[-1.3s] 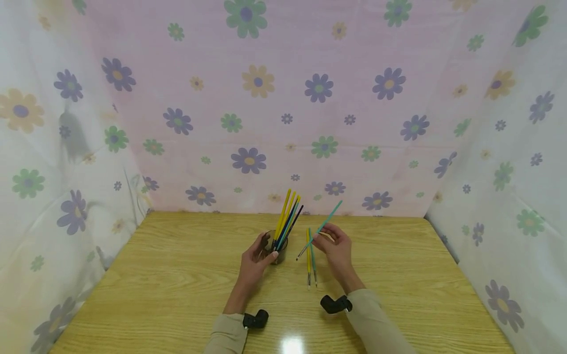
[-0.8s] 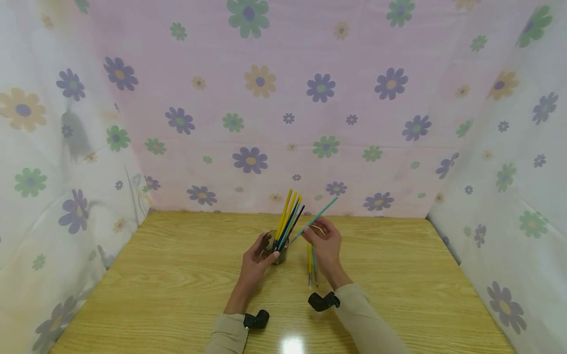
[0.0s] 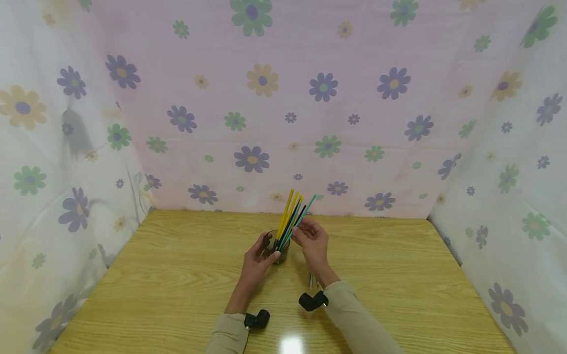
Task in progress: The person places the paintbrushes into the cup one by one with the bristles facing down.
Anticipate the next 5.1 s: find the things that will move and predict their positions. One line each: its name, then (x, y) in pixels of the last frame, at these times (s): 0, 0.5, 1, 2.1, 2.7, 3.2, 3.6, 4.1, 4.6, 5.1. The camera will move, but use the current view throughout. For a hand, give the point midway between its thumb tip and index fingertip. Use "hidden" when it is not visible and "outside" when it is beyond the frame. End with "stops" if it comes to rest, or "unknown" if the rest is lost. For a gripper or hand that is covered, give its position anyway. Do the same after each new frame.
teal paintbrush: (316, 257) (316, 257) (316, 257) (316, 257) (318, 256) (321, 256) (324, 255) (325, 253) (322, 237) (316, 223)
right hand: (290, 224) (288, 227) (293, 234) (313, 251) (311, 254) (314, 255) (318, 251) (320, 248) (317, 235) (309, 224)

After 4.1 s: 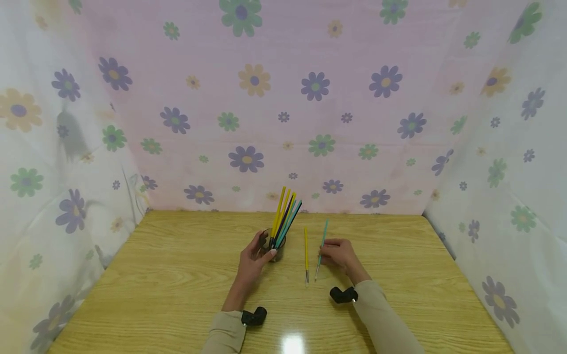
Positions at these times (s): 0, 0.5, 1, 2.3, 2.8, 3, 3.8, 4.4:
teal paintbrush: (321, 251) (317, 235) (311, 222) (289, 225) stops
right hand: (316, 245) (312, 233) (304, 222) (283, 226) (292, 234) (298, 237) (305, 245) (301, 251)

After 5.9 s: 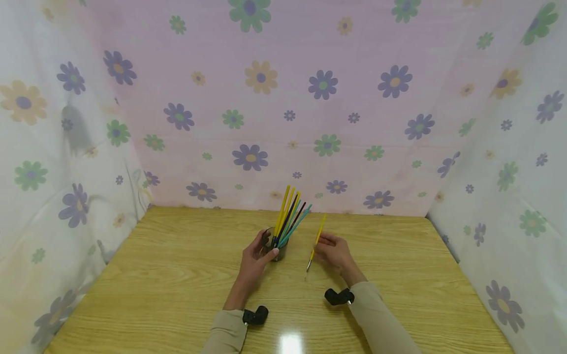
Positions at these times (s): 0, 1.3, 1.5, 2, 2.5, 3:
yellow paintbrush: (315, 246) (301, 221) (297, 219) (292, 219) (285, 223) (282, 231)
right hand: (311, 240) (305, 216) (301, 217) (295, 218) (289, 222) (287, 226)

